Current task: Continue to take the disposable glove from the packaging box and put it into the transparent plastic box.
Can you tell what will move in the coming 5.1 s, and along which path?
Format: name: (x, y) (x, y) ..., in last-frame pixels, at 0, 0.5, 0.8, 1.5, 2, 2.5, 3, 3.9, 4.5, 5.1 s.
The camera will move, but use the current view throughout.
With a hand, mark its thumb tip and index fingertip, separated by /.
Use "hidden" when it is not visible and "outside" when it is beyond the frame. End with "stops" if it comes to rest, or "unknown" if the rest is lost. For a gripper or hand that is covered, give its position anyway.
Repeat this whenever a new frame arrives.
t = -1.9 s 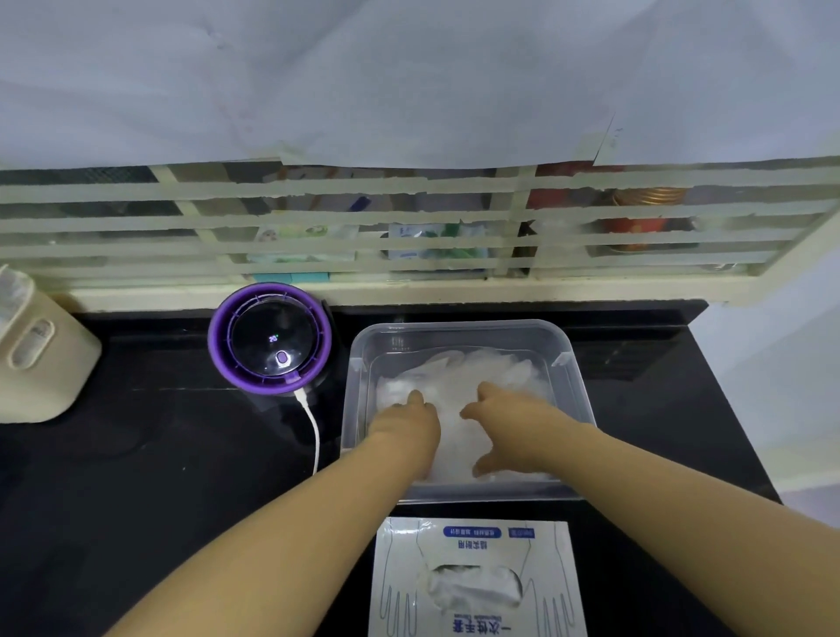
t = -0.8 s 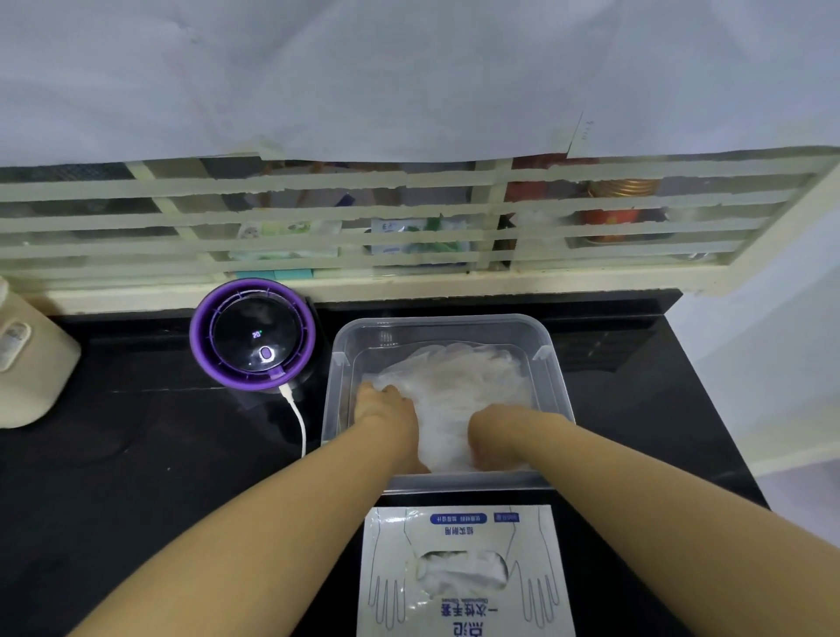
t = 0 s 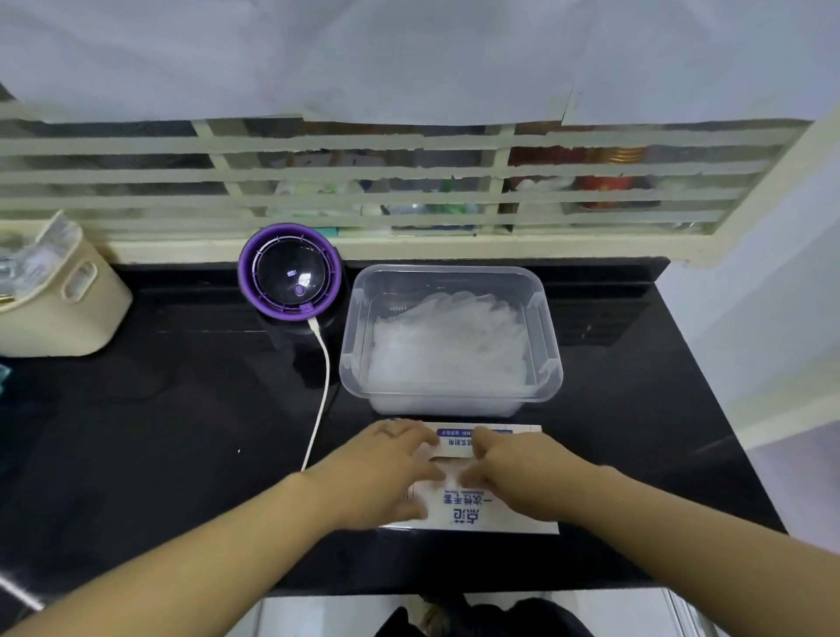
clear disposable glove: hidden hidden (442, 461) (439, 397) (428, 305) (438, 324) (445, 353) (457, 338) hidden hidden
left hand: (435, 498)/(456, 462) (433, 520)/(454, 441) (435, 519)/(452, 434) (431, 523)/(429, 436) (373, 265)/(418, 280) (404, 287)/(417, 252) (402, 381)/(411, 346) (429, 361)/(441, 343) (427, 509)/(449, 447) (425, 536)/(433, 418)
right hand: (472, 484)/(455, 478) (452, 478)/(453, 475) (430, 458)/(428, 454) (436, 338)/(428, 344) (485, 254)/(481, 264) (451, 309)/(447, 314) (457, 378)/(458, 316) (453, 429)/(441, 427) (441, 475)/(441, 475) (463, 472)/(458, 461)

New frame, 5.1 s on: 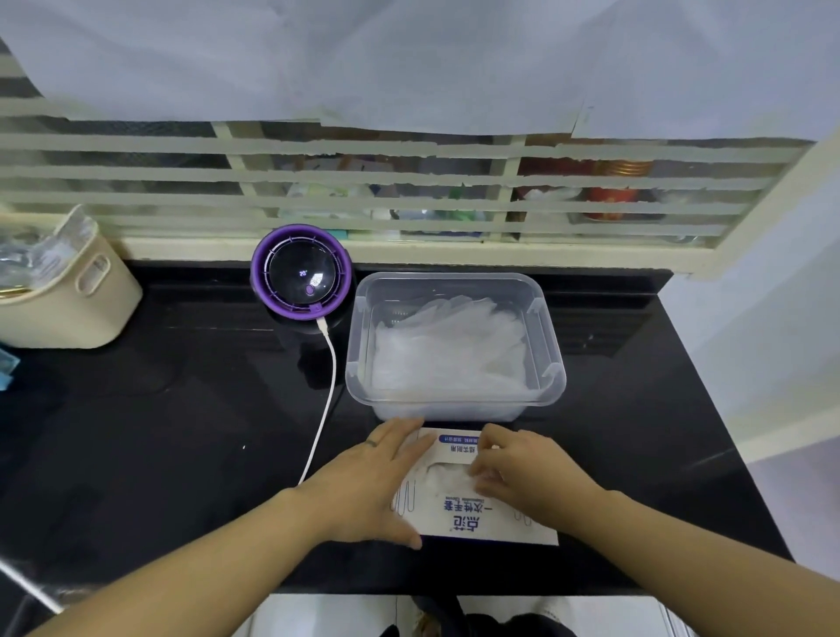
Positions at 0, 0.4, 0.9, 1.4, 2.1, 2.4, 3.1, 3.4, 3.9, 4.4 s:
clear disposable glove: hidden hidden hidden hidden (441, 487) (465, 484) (442, 481) (422, 475) (444, 464) (457, 450)
left hand: (428, 536)/(438, 420) (430, 542)/(438, 424) (430, 544)/(440, 426) (429, 543)/(440, 428) (426, 541)/(438, 423) (429, 539)/(438, 420) (429, 539)/(435, 420) (425, 539)/(437, 423) (429, 539)/(432, 439) (425, 536)/(431, 434)
right hand: (467, 474)/(461, 463) (459, 479)/(436, 461) (440, 477)/(442, 492) (428, 455)/(425, 448) (445, 469)/(438, 466) (461, 483)/(456, 456) (445, 469)/(443, 458) (427, 465)/(427, 472) (453, 460)/(475, 476) (470, 441)/(499, 458)

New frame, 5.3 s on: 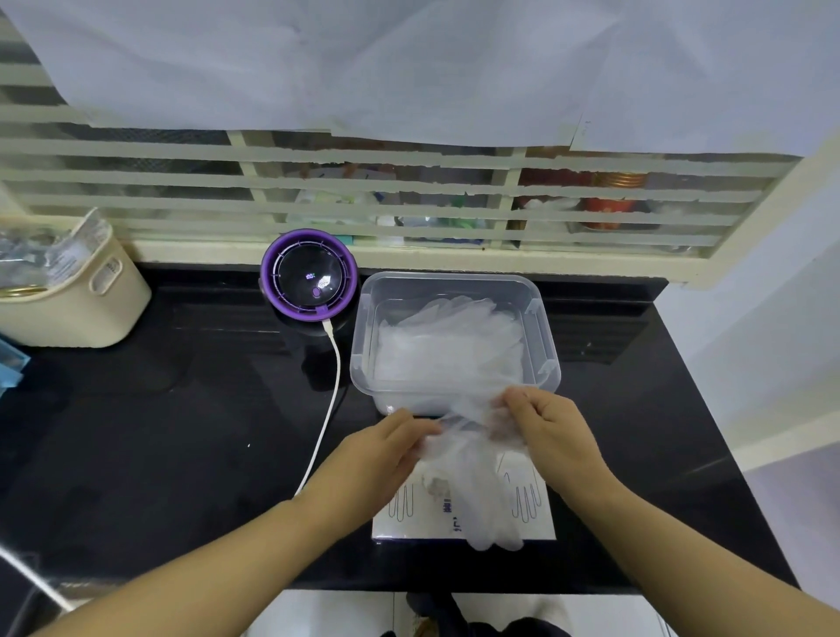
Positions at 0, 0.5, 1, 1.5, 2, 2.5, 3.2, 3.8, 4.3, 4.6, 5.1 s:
clear disposable glove: (470, 453) (483, 422) (479, 411) (512, 247) (459, 292) (451, 281) (449, 283) (459, 322) (448, 344) (452, 358) (452, 358)
left hand: (422, 452)/(441, 429) (465, 477)/(471, 441) (432, 503)/(458, 495) (418, 354)/(412, 364) (434, 264)/(456, 267) (407, 267)/(430, 276) (399, 262)/(417, 275) (422, 350)/(431, 329) (402, 370)/(398, 361) (424, 389)/(425, 341) (419, 400)/(421, 345)
right hand: (509, 384)/(487, 410) (471, 443)/(475, 442) (472, 426)/(490, 442) (505, 263)/(500, 286) (525, 304)/(465, 255) (475, 235)/(455, 204) (485, 290)/(482, 298) (439, 379)/(427, 369) (464, 380)/(455, 323) (458, 387)/(447, 330) (474, 404)/(461, 350)

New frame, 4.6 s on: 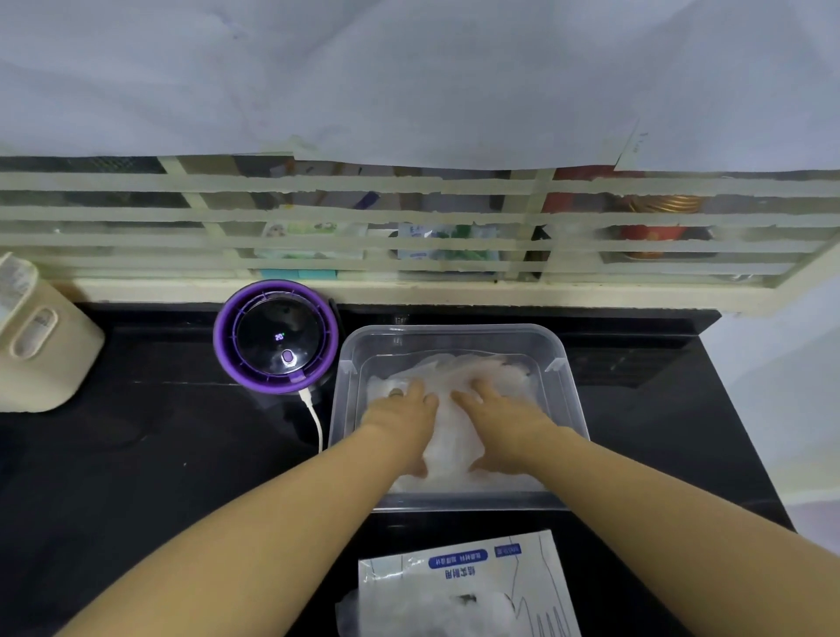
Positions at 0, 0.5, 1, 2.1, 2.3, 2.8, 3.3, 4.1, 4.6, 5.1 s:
clear disposable glove: (424, 613) (424, 613) (424, 613) (437, 618) outside (444, 603) outside (405, 595) (445, 511) (470, 430)
left hand: (424, 466)/(426, 399) (418, 478)/(421, 401) (427, 461)/(423, 442) (448, 589)/(410, 578) (473, 616)/(423, 605) (394, 574)/(398, 584) (423, 621)/outside (372, 542)/(375, 546) (350, 404)/(314, 452) (355, 348)/(381, 360)
right hand: (466, 462)/(452, 385) (486, 487)/(469, 410) (497, 485)/(501, 436) outside/(446, 549) outside/(444, 551) outside/(459, 582) (467, 586)/(465, 570) outside/(446, 585) (499, 586)/(483, 579) (548, 461)/(538, 487)

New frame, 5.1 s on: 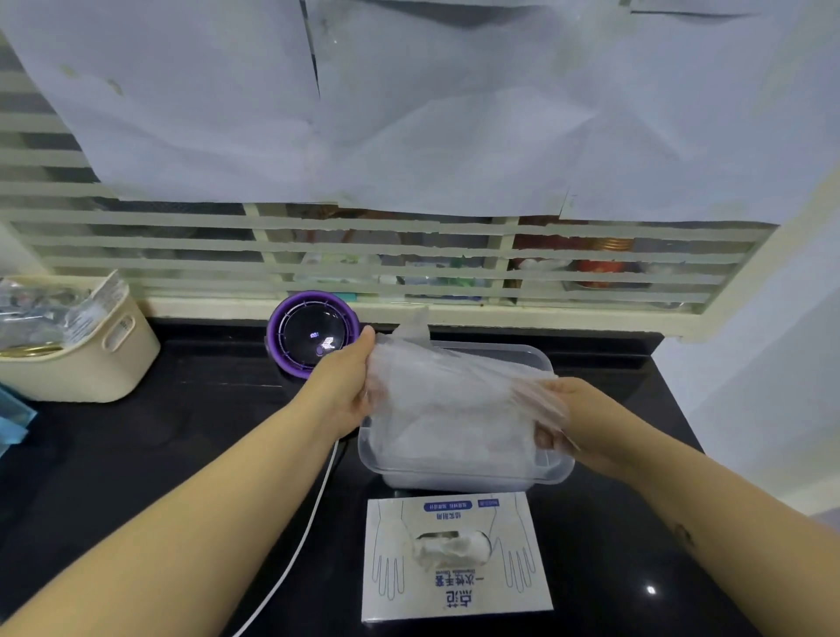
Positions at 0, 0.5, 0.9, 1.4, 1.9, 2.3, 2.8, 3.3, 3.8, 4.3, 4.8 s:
clear disposable glove: (459, 394) (486, 383) (498, 411) (460, 370) (498, 378) (561, 339) (518, 361) (475, 401) (460, 404) (490, 362) (490, 362)
clear disposable glove: hidden hidden hidden hidden (410, 347) (355, 338) (395, 430) (386, 470) (356, 420) (422, 348) (468, 271)
left hand: (378, 328)/(395, 341) (415, 342)/(427, 354) (458, 330)/(466, 343) (411, 333)/(431, 332) (394, 320)/(418, 329) (305, 276)/(325, 252) (449, 345)/(473, 342) (430, 400)/(416, 411) (387, 330)/(403, 353) (403, 241)/(443, 268) (416, 238)/(436, 251)
right hand: (515, 406)/(508, 423) (547, 387)/(535, 389) (438, 381)/(431, 314) (481, 323)/(470, 282) (489, 326)/(479, 341) (562, 286)/(547, 312) (460, 308)/(486, 332) (435, 438)/(434, 385) (436, 445)/(424, 398) (458, 328)/(425, 298) (531, 265)/(539, 272)

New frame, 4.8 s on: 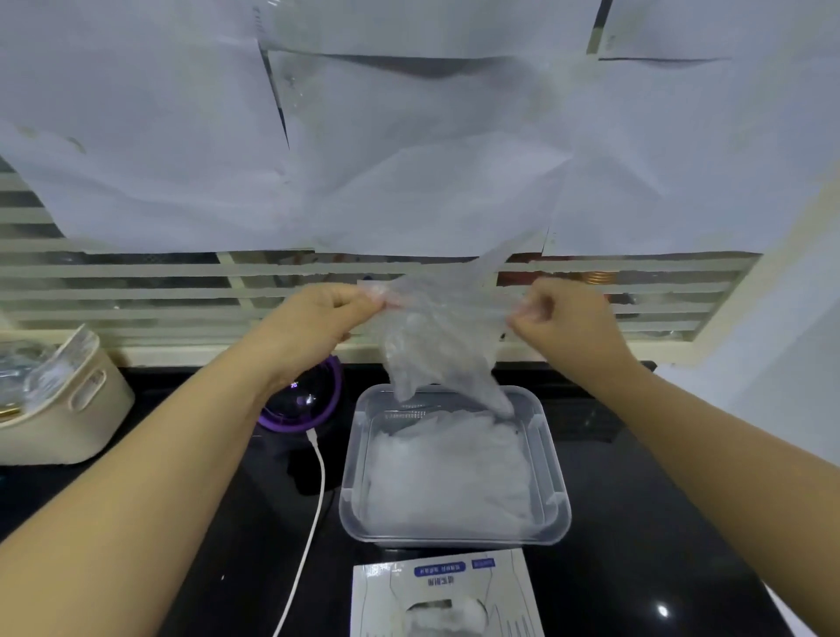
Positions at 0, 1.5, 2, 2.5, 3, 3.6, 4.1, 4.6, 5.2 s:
clear disposable glove: (446, 328) (441, 468) (448, 464) hidden hidden hidden hidden hidden hidden
left hand: (391, 294)/(412, 306) (419, 502)/(407, 462) (420, 494)/(403, 467) outside/(424, 625) outside/(405, 611) outside/(433, 596) outside/(426, 599) outside/(418, 557) outside/(419, 559)
right hand: (514, 312)/(522, 320) (472, 516)/(456, 444) (472, 462)/(457, 431) (460, 618)/(431, 601) (436, 595)/(428, 573) (426, 580)/(428, 573) (436, 612)/(409, 582) (422, 612)/(422, 618) (421, 618)/(416, 589)

